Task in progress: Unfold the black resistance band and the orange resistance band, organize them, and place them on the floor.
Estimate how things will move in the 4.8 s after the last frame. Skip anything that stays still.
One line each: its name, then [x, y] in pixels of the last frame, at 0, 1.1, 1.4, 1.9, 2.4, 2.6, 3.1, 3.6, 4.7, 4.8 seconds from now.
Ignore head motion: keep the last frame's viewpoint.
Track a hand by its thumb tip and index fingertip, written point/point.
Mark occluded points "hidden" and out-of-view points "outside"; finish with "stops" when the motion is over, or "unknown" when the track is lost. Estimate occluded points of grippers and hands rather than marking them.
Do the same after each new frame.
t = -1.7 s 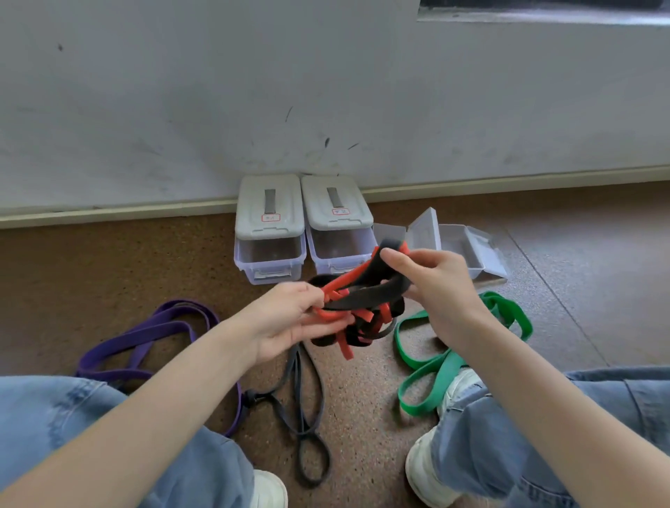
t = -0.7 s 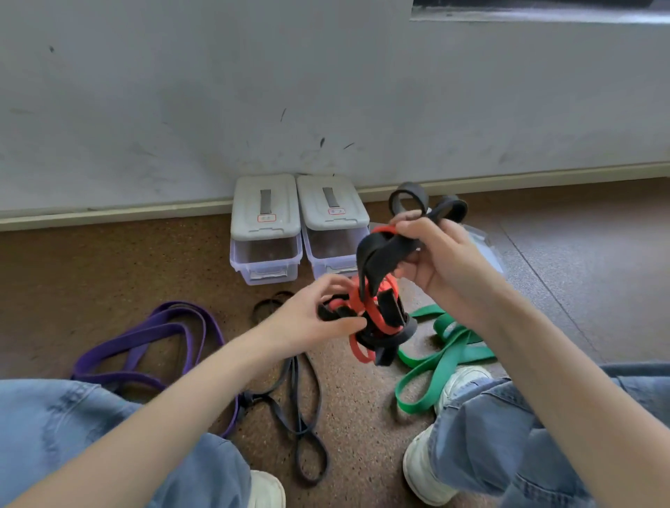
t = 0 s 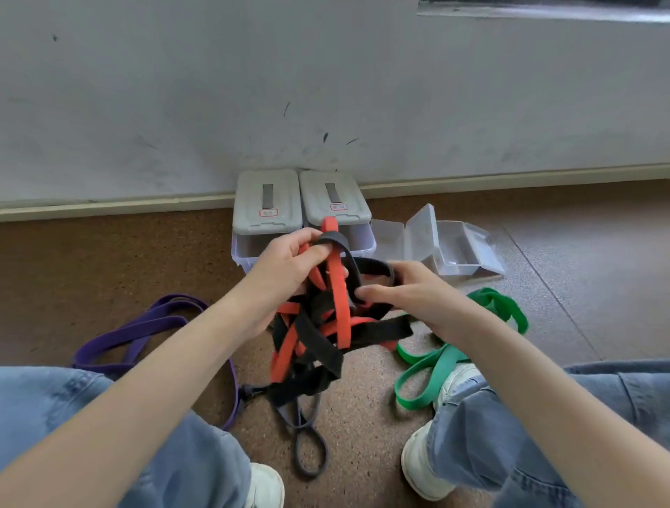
wide black resistance band: [319, 330] [320, 327] [334, 325] [367, 309] [363, 280] [342, 267] [345, 289] [313, 269] [351, 268] [363, 289]
orange resistance band: [330, 309] [346, 293] [310, 314] [332, 295] [358, 326] [355, 325] [331, 341] [316, 336] [326, 329] [333, 336]
left hand: [329, 243]/[343, 248] [287, 251]/[296, 263] [307, 220]/[313, 223] [339, 275]/[321, 245] [343, 274]/[342, 245] [316, 253]/[310, 236] [335, 236]/[345, 235] [304, 202]/[306, 198] [323, 253]/[333, 259] [312, 282]/[316, 265]
right hand: [353, 292]/[349, 284] [413, 234]/[407, 240] [346, 337]/[324, 282] [374, 252]/[366, 269] [399, 238]/[382, 254] [404, 239]/[395, 261] [360, 291]/[364, 242] [327, 299]/[330, 295] [355, 292]/[354, 284] [378, 279]/[381, 281]

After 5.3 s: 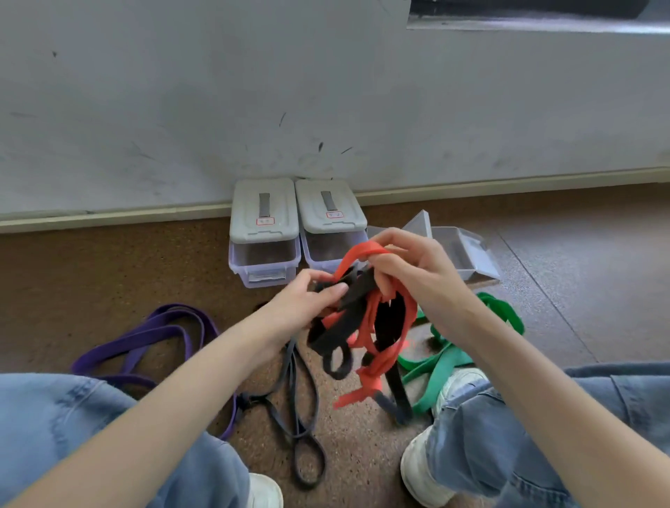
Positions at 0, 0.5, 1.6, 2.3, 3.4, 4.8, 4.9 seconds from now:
wide black resistance band: [348, 319] [354, 350] [371, 414] [337, 409] [348, 302] [333, 391] [354, 363]
orange resistance band: [377, 319] [384, 313] [320, 291] [342, 288] [324, 324] [311, 312] [332, 313]
left hand: [350, 288]/[343, 280] [323, 283]/[328, 291] [336, 204]/[338, 203] [341, 239]/[355, 255] [347, 262]/[353, 265] [293, 214]/[323, 249] [304, 239]/[312, 273]
right hand: [368, 255]/[362, 262] [381, 247]/[371, 250] [307, 368]/[296, 324] [348, 315]/[332, 310] [366, 265]/[357, 255] [346, 286]/[341, 291] [362, 248]/[356, 255]

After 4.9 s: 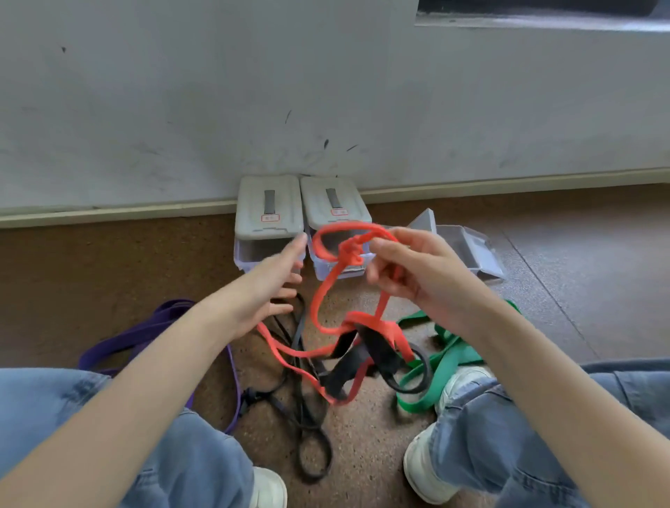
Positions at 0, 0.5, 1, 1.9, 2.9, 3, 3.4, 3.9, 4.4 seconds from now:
wide black resistance band: [361, 358] [392, 335] [366, 303] [337, 276] [366, 292] [365, 292] [376, 302] [349, 285] [354, 304]
orange resistance band: [340, 309] [365, 294] [340, 271] [313, 281] [338, 349] [330, 353] [339, 353] [325, 342] [324, 350]
left hand: [312, 235]/[319, 269] [375, 303]/[379, 303] [332, 227]/[333, 253] [331, 232]/[330, 249] [360, 292]/[355, 280] [355, 291]/[350, 289] [378, 305]/[360, 288] [331, 241]/[341, 269] [329, 247]/[330, 282]
right hand: [370, 244]/[365, 252] [400, 226]/[391, 243] [400, 227]/[392, 235] [439, 204]/[429, 224] [407, 224]/[400, 267] [407, 224]/[404, 267] [397, 225]/[390, 246] [353, 278]/[355, 265] [417, 218]/[406, 227]

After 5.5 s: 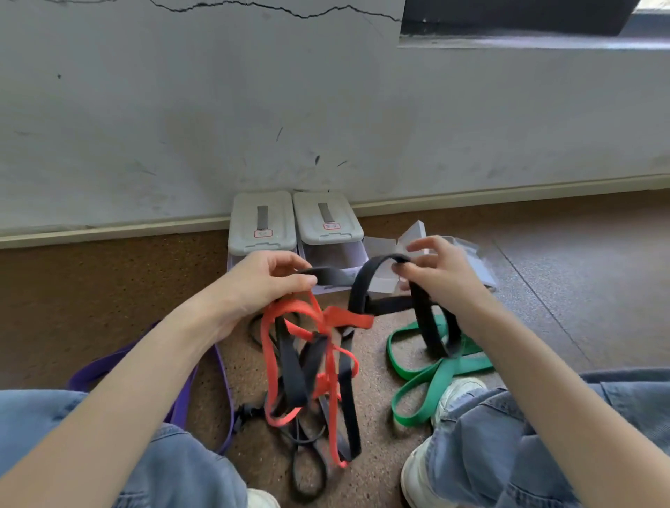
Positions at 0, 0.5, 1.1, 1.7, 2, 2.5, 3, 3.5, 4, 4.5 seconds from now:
wide black resistance band: [358, 304] [362, 324] [362, 314] [355, 320] [335, 331] [362, 325] [327, 297] [323, 273] [322, 296] [322, 310]
orange resistance band: [309, 351] [320, 369] [342, 429] [333, 438] [335, 443] [333, 434] [316, 410] [346, 344] [359, 321] [353, 288]
left hand: [321, 280]/[323, 275] [320, 276]/[323, 269] [364, 366]/[373, 358] [352, 307]/[360, 313] [348, 268]/[353, 266] [367, 368]/[366, 363] [330, 231]/[345, 224] [335, 253]/[346, 256] [335, 272]/[334, 255] [315, 299]/[315, 282]
right hand: [385, 264]/[395, 248] [376, 255]/[370, 260] [420, 197]/[409, 199] [361, 269]/[351, 274] [369, 255]/[345, 268] [352, 266]/[354, 274] [337, 321]/[334, 323] [331, 319]/[327, 331] [367, 276]/[362, 281] [425, 217]/[417, 227]

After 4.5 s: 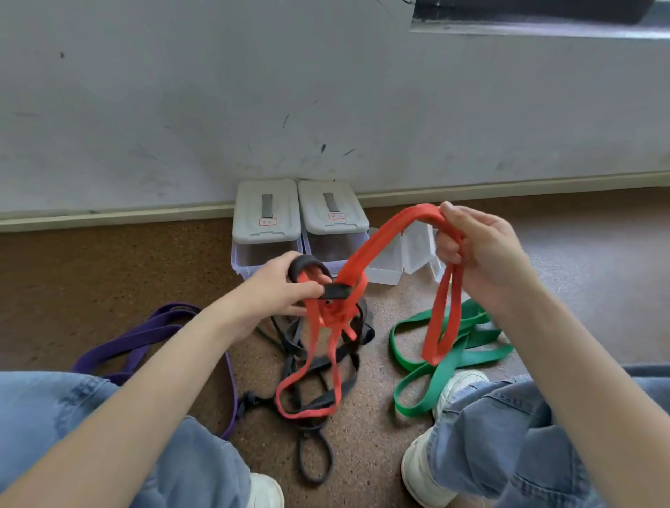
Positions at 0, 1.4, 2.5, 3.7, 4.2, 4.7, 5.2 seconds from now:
wide black resistance band: [330, 299] [359, 319] [358, 261] [335, 379] [325, 400] [326, 378] [353, 335]
orange resistance band: [361, 278] [383, 272] [391, 272] [348, 257] [408, 270] [347, 315] [389, 328]
left hand: [322, 287]/[323, 270] [368, 292]/[381, 275] [341, 262]/[343, 246] [333, 180]/[351, 185] [351, 301]/[352, 306] [372, 270]/[376, 284] [334, 319]/[329, 299]
right hand: [437, 206]/[430, 217] [396, 222]/[390, 209] [417, 212]/[421, 225] [345, 284]/[342, 287] [400, 243]/[395, 242] [357, 312]/[342, 265] [407, 225]/[411, 232]

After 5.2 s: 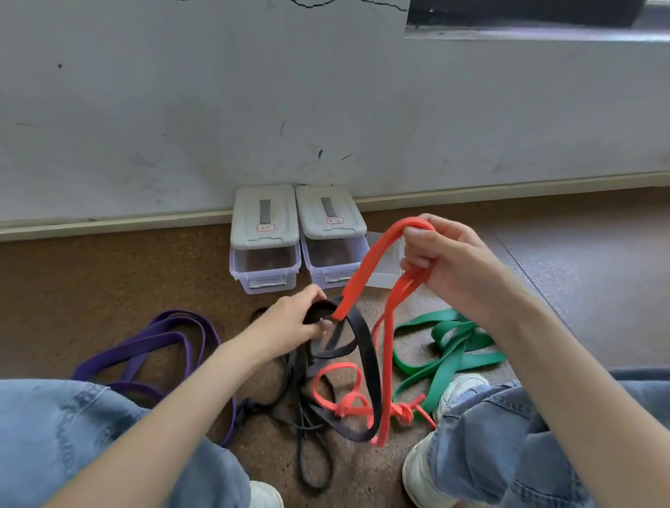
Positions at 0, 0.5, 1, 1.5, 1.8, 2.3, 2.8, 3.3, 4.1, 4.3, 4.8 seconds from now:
wide black resistance band: [351, 340] [308, 299] [329, 270] [346, 223] [314, 268] [381, 268] [337, 313] [324, 283] [344, 311] [313, 340] [287, 378]
orange resistance band: [382, 335] [386, 363] [369, 389] stops
left hand: [331, 325]/[327, 304] [342, 261]/[353, 210] [357, 214]/[355, 175] [333, 228]/[333, 206] [322, 200]/[301, 200] [356, 370]/[364, 360] [315, 234]/[316, 246] [290, 189]/[292, 200] [363, 317]/[351, 306] [339, 306]/[340, 298] [289, 317]/[287, 325]
right hand: [401, 231]/[405, 238] [411, 342]/[395, 287] [352, 331]/[349, 329] [416, 252]/[414, 234] [358, 297]/[358, 258] [365, 245]/[371, 260] [363, 280]/[377, 293] [376, 277]/[379, 278] [340, 277]/[325, 297] [350, 300]/[355, 271] [281, 378]/[282, 362]

